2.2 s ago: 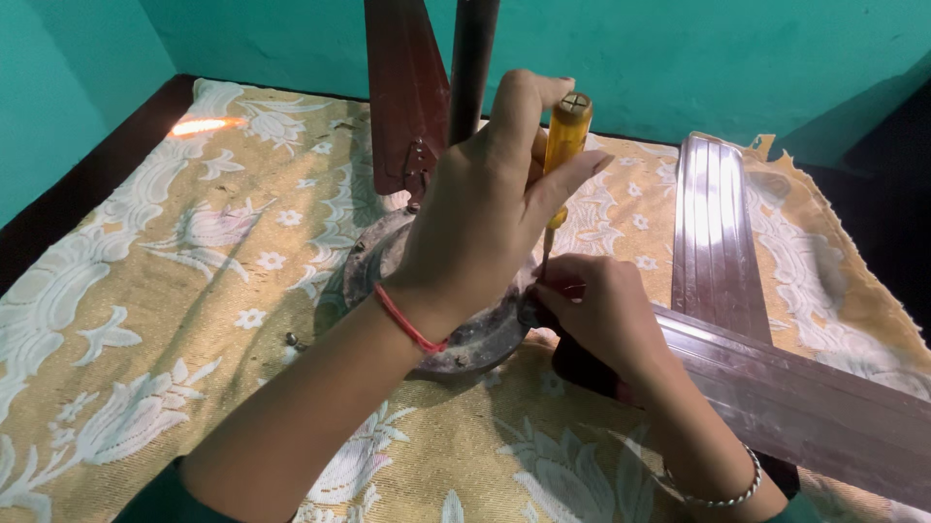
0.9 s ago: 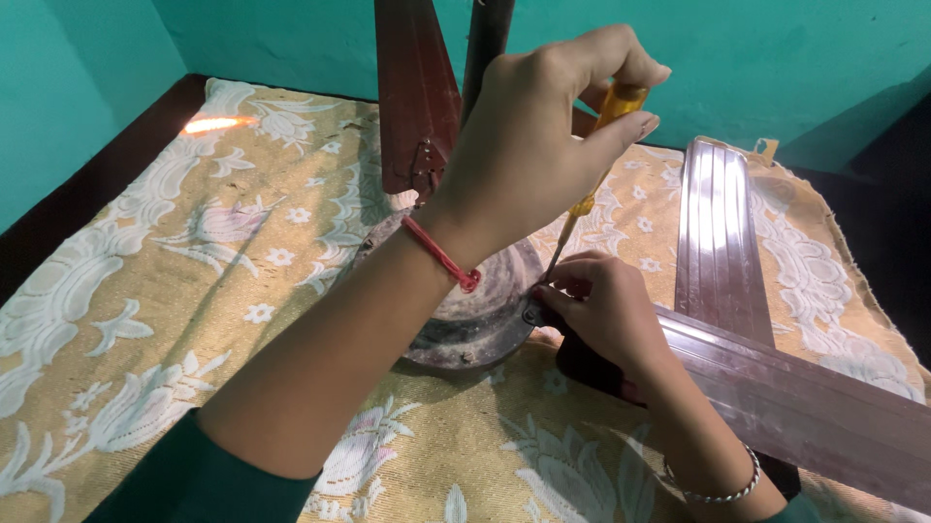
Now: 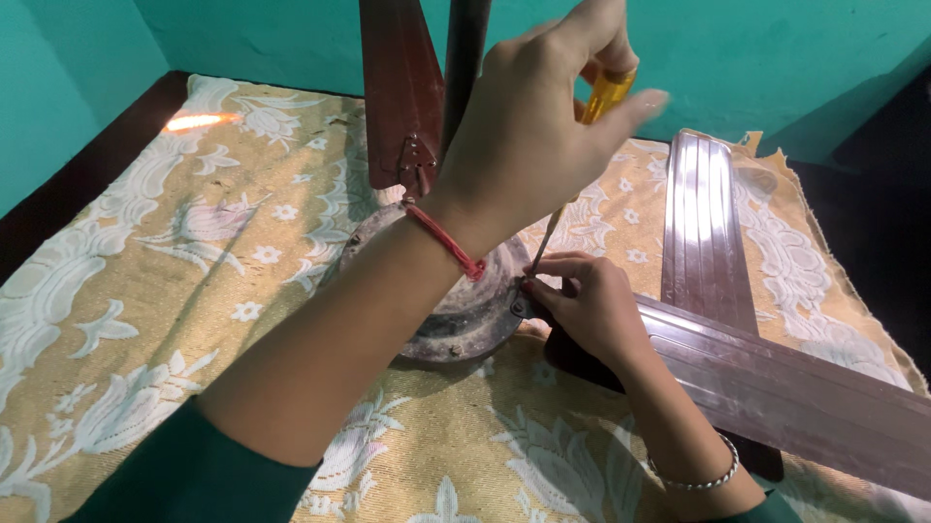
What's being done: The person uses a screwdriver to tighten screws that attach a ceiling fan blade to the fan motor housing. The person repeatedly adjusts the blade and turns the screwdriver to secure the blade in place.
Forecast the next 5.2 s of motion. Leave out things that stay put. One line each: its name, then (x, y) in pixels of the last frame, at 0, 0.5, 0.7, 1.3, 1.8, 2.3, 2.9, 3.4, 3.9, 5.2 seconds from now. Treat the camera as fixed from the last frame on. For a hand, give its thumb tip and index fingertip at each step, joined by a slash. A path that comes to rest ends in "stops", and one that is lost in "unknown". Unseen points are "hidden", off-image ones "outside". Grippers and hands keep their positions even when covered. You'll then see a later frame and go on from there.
yellow-handled screwdriver: (595, 123) (598, 114) (578, 180) (603, 109) (610, 106) (585, 98) (547, 86) (557, 122) (532, 226) hidden
brown fan blade: (756, 389) (756, 390) (755, 390) (753, 390) (753, 389) (755, 393) (754, 388) (746, 386) (745, 374) (764, 335)
left hand: (655, 102)/(615, 62) (652, 97)/(619, 78) (650, 84)/(633, 57) (656, 90)/(636, 63) (658, 99)/(632, 67) unknown
right hand: (530, 287)/(531, 267) (526, 284)/(528, 270) (528, 287)/(531, 275) (527, 285)/(531, 269) (529, 287)/(534, 273) (527, 286)/(528, 273) (531, 285)/(511, 268) (551, 269)/(555, 262) (550, 269)/(568, 246) (628, 390)/(556, 268)

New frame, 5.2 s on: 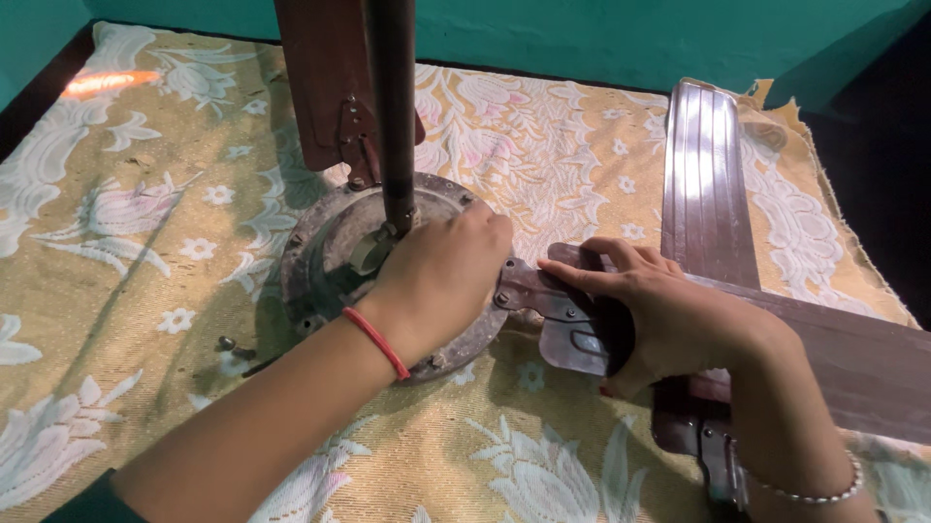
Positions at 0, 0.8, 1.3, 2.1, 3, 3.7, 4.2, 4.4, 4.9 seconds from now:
yellow-handled screwdriver: hidden hidden hidden (425, 197) (409, 208) (478, 153) (477, 134) (478, 134) (523, 81)
brown fan blade: (778, 346) (767, 333) (753, 354) (762, 363) (765, 365) (759, 362) stops
left hand: (484, 255)/(487, 250) (487, 264)/(494, 264) (504, 258)/(509, 253) (496, 167)/(473, 106) (412, 175)/(361, 114) (550, 120)/(467, 61) (548, 103)/(464, 54) (548, 102)/(463, 51) (586, 76)/outside
right hand: (615, 407)/(532, 262) (606, 407)/(533, 257) (517, 273)/(518, 239) (509, 275)/(509, 268) (508, 274)/(511, 268) (506, 276)/(507, 258) (505, 274)/(507, 262) (511, 279)/(500, 265) (509, 276)/(502, 257)

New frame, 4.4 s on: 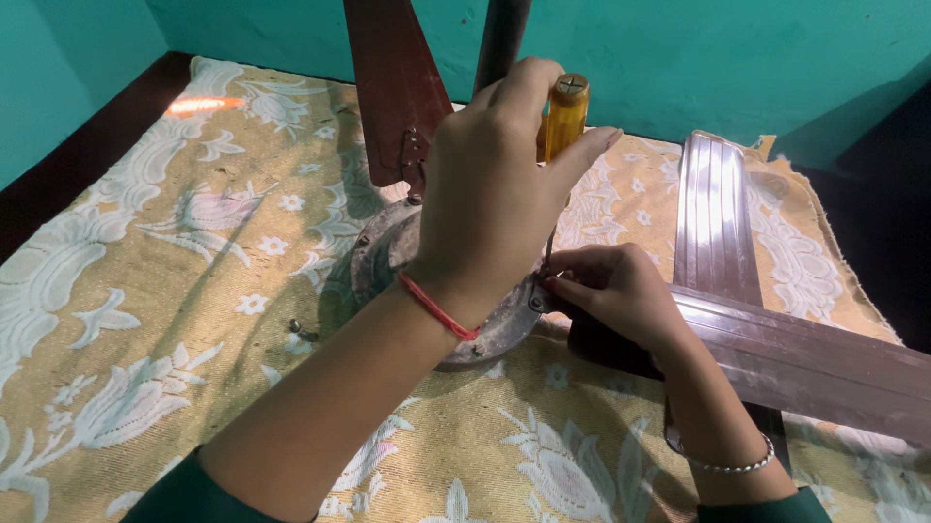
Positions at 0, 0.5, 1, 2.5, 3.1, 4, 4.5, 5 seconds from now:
yellow-handled screwdriver: (561, 153) (599, 117) (598, 119) (607, 150) (608, 144) (608, 156) (622, 157) (635, 132)
brown fan blade: (764, 359) (764, 358) (774, 359) (782, 365) (780, 367) (776, 364) stops
small metal screw: (559, 275) (549, 272) (540, 269) (541, 267) (538, 271) (539, 268) (541, 268) (534, 273)
left hand: (614, 133)/(559, 96) (641, 117)/(609, 30) (647, 103)/(639, 41) (671, 94)/(668, 67) (670, 80)/(668, 52) (677, 109)/(674, 57) (682, 125)/(692, 76) (673, 135)/(699, 99)

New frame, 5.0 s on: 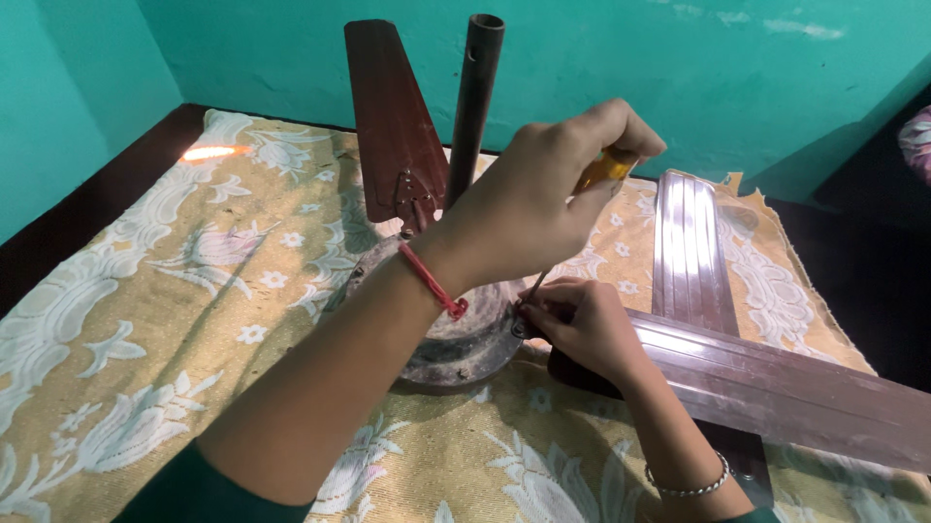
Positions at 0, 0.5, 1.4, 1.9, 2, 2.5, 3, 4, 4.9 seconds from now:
yellow-handled screwdriver: (596, 177) (588, 167) (516, 149) (500, 170) (498, 168) (493, 172) (496, 167) (553, 203) (553, 201)
left hand: (630, 180)/(649, 150) (619, 168)/(642, 129) (530, 157)/(553, 114) (515, 169)/(536, 113) (513, 168)/(534, 112) (510, 166)/(532, 108) (515, 163)/(530, 115) (575, 193)/(580, 129) (578, 188)/(587, 122)
right hand: (528, 314)/(528, 304) (527, 309)/(531, 301) (537, 322)/(525, 299) (537, 326)/(517, 306) (532, 321)/(518, 310) (549, 308)/(524, 295) (541, 323)/(524, 306) (525, 314)/(526, 303) (528, 312)/(526, 301)

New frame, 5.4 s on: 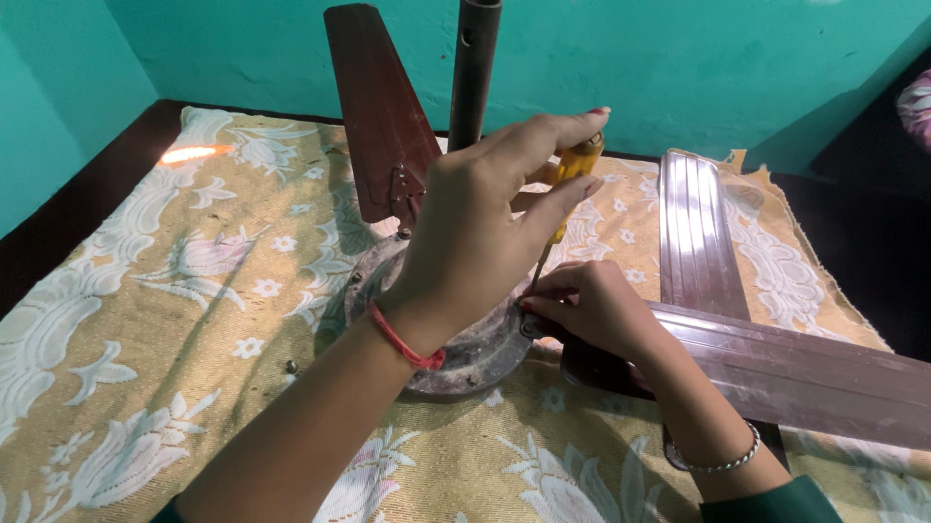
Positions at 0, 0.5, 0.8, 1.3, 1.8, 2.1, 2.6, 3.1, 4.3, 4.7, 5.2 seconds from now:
yellow-handled screwdriver: (566, 196) (570, 199) (577, 199) (559, 200) (539, 174) (469, 207) (440, 209) (445, 201) (527, 208) stops
brown fan blade: (761, 375) (764, 377) (762, 375) (763, 375) (762, 374) (751, 369) (731, 359) (729, 354) (727, 355) (735, 358) (738, 360)
left hand: (594, 185)/(604, 115) (601, 183)/(607, 116) (609, 177)/(618, 110) (588, 180)/(597, 119) (561, 172)/(567, 106) (484, 200)/(472, 144) (443, 210)/(424, 166) (443, 201)/(424, 146) (539, 214)/(530, 162) (546, 217)/(538, 161) (549, 213)/(545, 153)
right hand: (533, 307)/(528, 294) (533, 307)/(527, 295) (536, 317)/(535, 298) (535, 310)/(531, 294) (535, 303)/(521, 290) (538, 303)/(525, 291) (557, 281)/(547, 265) (553, 299)/(541, 290) (540, 299)/(536, 282) stops

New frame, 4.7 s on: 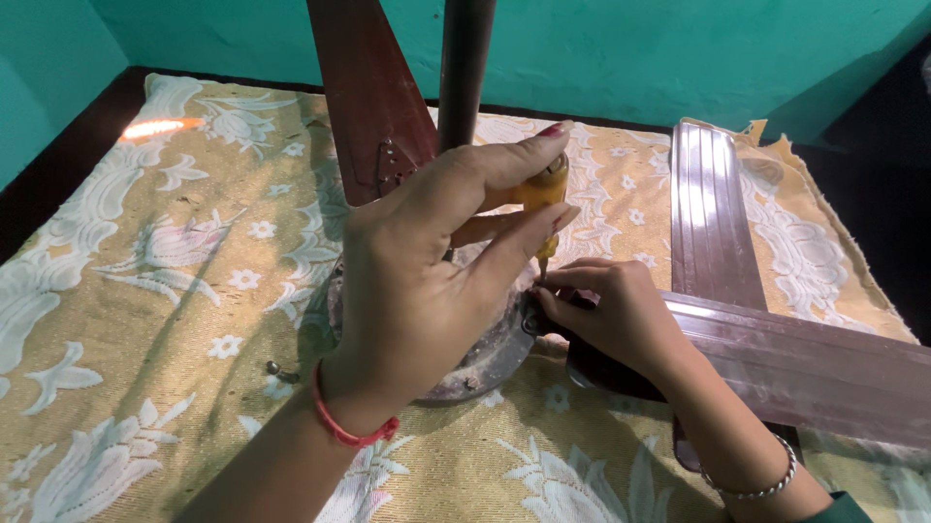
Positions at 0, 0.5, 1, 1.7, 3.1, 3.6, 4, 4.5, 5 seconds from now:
yellow-handled screwdriver: (545, 214) (547, 212) (555, 211) (599, 139) (626, 123) (633, 115) (659, 136) (652, 150) (619, 186)
brown fan blade: (764, 366) (767, 368) (769, 368) (776, 374) (794, 381) stops
left hand: (562, 218)/(555, 150) (566, 215)/(565, 140) (570, 206)/(577, 133) (664, 130)/(641, 86) (677, 117)/(656, 70) (683, 101)/(681, 32) (697, 129)/(704, 81) (716, 142)/(695, 97) (686, 139)/(672, 88)

